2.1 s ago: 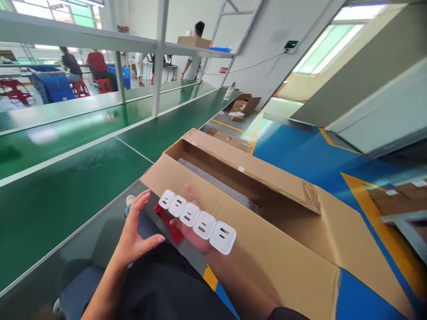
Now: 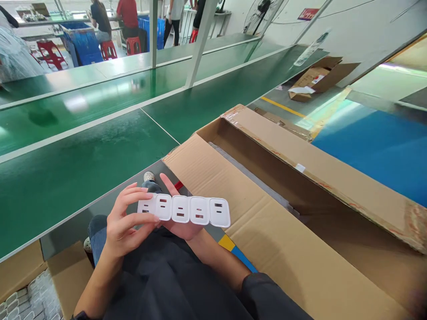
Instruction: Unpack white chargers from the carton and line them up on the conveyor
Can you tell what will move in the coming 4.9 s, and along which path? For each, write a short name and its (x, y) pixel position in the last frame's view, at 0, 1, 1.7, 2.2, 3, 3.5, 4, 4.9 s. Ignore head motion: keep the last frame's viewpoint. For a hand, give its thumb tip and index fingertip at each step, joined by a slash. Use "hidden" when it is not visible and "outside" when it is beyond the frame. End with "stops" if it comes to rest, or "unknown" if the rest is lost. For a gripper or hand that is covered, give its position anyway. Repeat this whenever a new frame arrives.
row of five white chargers: (183, 209) (179, 209) (173, 211) (177, 258) outside outside outside outside
left hand: (214, 212)/(217, 217) (232, 216)/(235, 202) (240, 236)/(251, 225) (226, 240)/(230, 233) (154, 288)/(147, 283) (147, 296)/(139, 293) stops
right hand: (255, 192)/(220, 173) (234, 193)/(213, 179) unknown

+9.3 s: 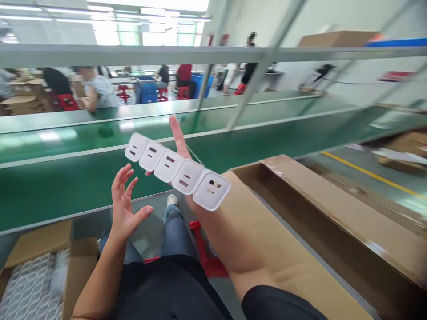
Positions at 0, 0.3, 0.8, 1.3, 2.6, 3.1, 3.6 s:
row of five white chargers: (175, 170) (127, 243) (160, 254) (159, 242) (153, 229) (117, 269) outside
left hand: (213, 206)/(185, 170) (168, 235)/(147, 202) (181, 244)/(169, 213) (183, 225)/(180, 208) (219, 230)/(212, 210) (194, 241)/(186, 221) (159, 292)/(146, 289)
right hand: (220, 162)/(205, 136) (188, 205)/(176, 187) (195, 219)/(189, 199) (201, 220)/(191, 198) (194, 210)/(187, 195) unknown

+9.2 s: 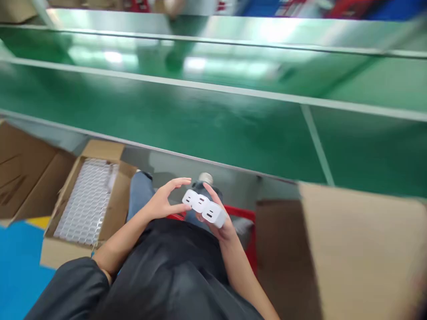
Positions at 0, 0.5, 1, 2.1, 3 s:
row of three white chargers: (203, 206) (129, 217) (121, 229) hidden hidden
left hand: (244, 203)/(244, 183) (202, 206)/(203, 201) (196, 206)/(199, 201) (265, 196)/(272, 195) outside
right hand: (260, 207)/(259, 182) (184, 180)/(181, 170) (168, 189)/(169, 186) outside (426, 269)/(424, 227)

